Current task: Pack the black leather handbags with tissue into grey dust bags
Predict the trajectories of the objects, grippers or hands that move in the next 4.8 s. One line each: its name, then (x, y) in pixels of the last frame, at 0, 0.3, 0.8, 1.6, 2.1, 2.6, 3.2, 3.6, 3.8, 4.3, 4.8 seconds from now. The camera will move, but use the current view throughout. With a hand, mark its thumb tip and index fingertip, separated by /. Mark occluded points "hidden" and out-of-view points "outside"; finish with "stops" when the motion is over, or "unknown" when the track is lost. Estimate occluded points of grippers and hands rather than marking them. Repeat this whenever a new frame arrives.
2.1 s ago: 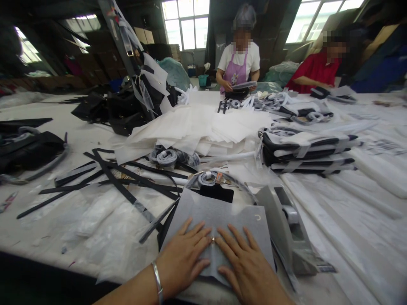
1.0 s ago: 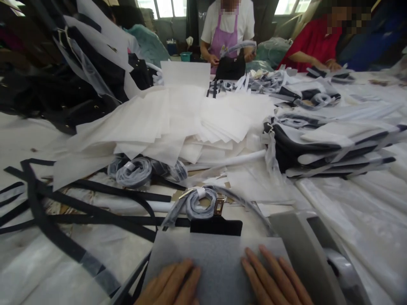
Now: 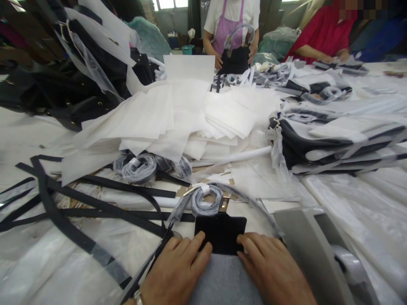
black leather handbag: (219, 267) (219, 265) (220, 270) (222, 281) (221, 278) (217, 278) (213, 268) stops
translucent tissue sheet: (221, 281) (222, 281) (227, 302) outside stops
left hand: (205, 261)/(213, 246) (220, 295)/(227, 284) outside/(232, 284) outside outside outside outside outside outside outside outside
right hand: (244, 255)/(237, 241) (246, 263)/(235, 251) (231, 225)/(231, 198) outside outside outside/(217, 302) outside outside/(223, 304) outside/(223, 301) outside/(221, 292) outside/(221, 293)

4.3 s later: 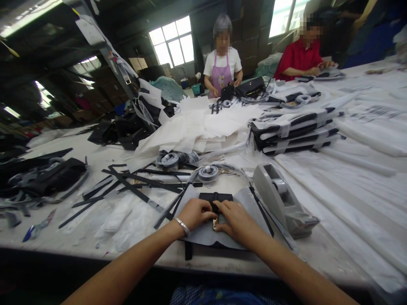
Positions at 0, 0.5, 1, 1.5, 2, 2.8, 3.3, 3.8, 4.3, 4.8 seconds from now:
left hand: (217, 214)/(212, 217) (216, 214)/(212, 219) (215, 225)/(221, 222) (216, 225)/(220, 223) (214, 223)/(217, 223) (215, 227)/(210, 227) (216, 232)/(213, 231) (216, 229)/(212, 229) (215, 224)/(213, 226) (213, 220)/(215, 221)
right hand: (217, 228)/(213, 203) (217, 229)/(214, 204) (217, 228)/(213, 205) (216, 228)/(212, 210) (217, 229)/(212, 204) (217, 229)/(212, 204) (219, 226)/(213, 204) (218, 230)/(212, 205) (217, 231)/(212, 205) (216, 234)/(211, 215)

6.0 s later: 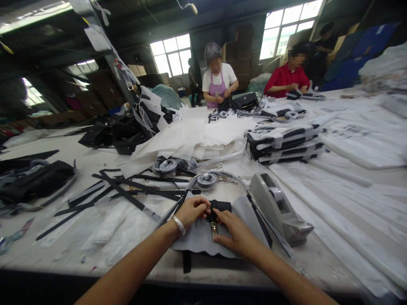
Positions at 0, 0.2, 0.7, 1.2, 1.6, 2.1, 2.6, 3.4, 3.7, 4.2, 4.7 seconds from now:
left hand: (208, 205)/(209, 207) (208, 207)/(209, 211) (220, 229)/(219, 227) (220, 229)/(220, 232) (212, 231)/(212, 237) outside (177, 275)/(184, 265) (208, 251)/(215, 237) (206, 248)/(214, 232) stops
right hand: (216, 239)/(212, 212) (215, 240)/(210, 214) (216, 239)/(213, 207) (216, 240)/(212, 211) (216, 241)/(210, 214) (216, 238)/(212, 214) (216, 237)/(211, 214) (218, 232)/(211, 223) (217, 233)/(211, 225) (216, 230)/(214, 232) (220, 233)/(217, 226)

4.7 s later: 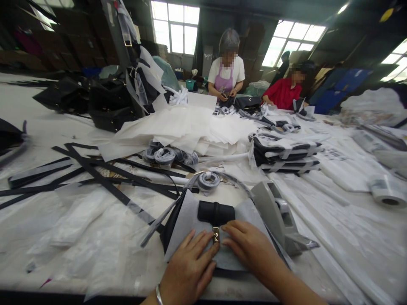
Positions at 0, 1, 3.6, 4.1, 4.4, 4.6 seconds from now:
white rectangular foam pad: hidden hidden hidden (226, 136) (238, 124) (235, 189)
right hand: (225, 243)/(221, 235) (228, 252)/(224, 244) (212, 154)/(212, 151) (222, 139)/(222, 137) (242, 115)/(237, 111) (223, 173)/(213, 168)

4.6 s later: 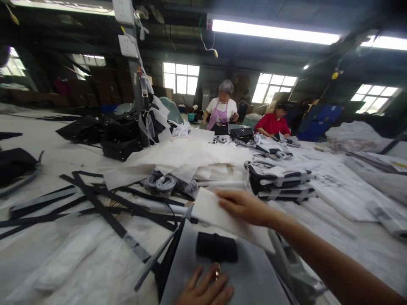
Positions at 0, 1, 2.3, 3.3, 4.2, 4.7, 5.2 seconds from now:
translucent tissue sheet: (217, 273) (217, 273) (217, 273) (217, 273) (217, 280) (215, 282) (215, 282)
white rectangular foam pad: (230, 219) (211, 268) (224, 278) (223, 281) (216, 265) (220, 274) (220, 272)
white foam roll: (226, 184) (226, 184) (226, 184) (226, 184) (226, 184) (226, 184) (212, 173)
left hand: outside/(231, 294) outside/(226, 300) outside/(233, 290) (209, 304)/(236, 295) (203, 292)/(227, 277) (214, 287)/(230, 283) unknown
right hand: (219, 202)/(210, 197) (218, 291)/(207, 259) (232, 299)/(221, 274) outside (281, 300)/(262, 275) (237, 193)/(236, 194) (223, 179)/(223, 174)

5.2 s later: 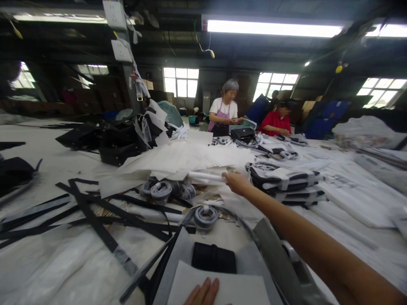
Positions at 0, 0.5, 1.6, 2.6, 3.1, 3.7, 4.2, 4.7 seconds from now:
black leather handbag: (214, 275) (214, 275) (214, 275) (214, 275) (214, 275) (202, 276) (205, 273) (205, 266)
translucent tissue sheet: (214, 288) (214, 288) (214, 288) (214, 288) (214, 288) (200, 297) (198, 285) (196, 279)
white rectangular foam pad: (218, 294) (219, 292) (220, 296) (218, 299) (213, 300) (204, 289) (205, 284) (201, 278)
white foam roll: (210, 177) outside outside outside outside outside outside outside
right hand: (222, 183)/(222, 178) outside outside outside outside outside outside/(362, 300) (384, 289)/(376, 294)

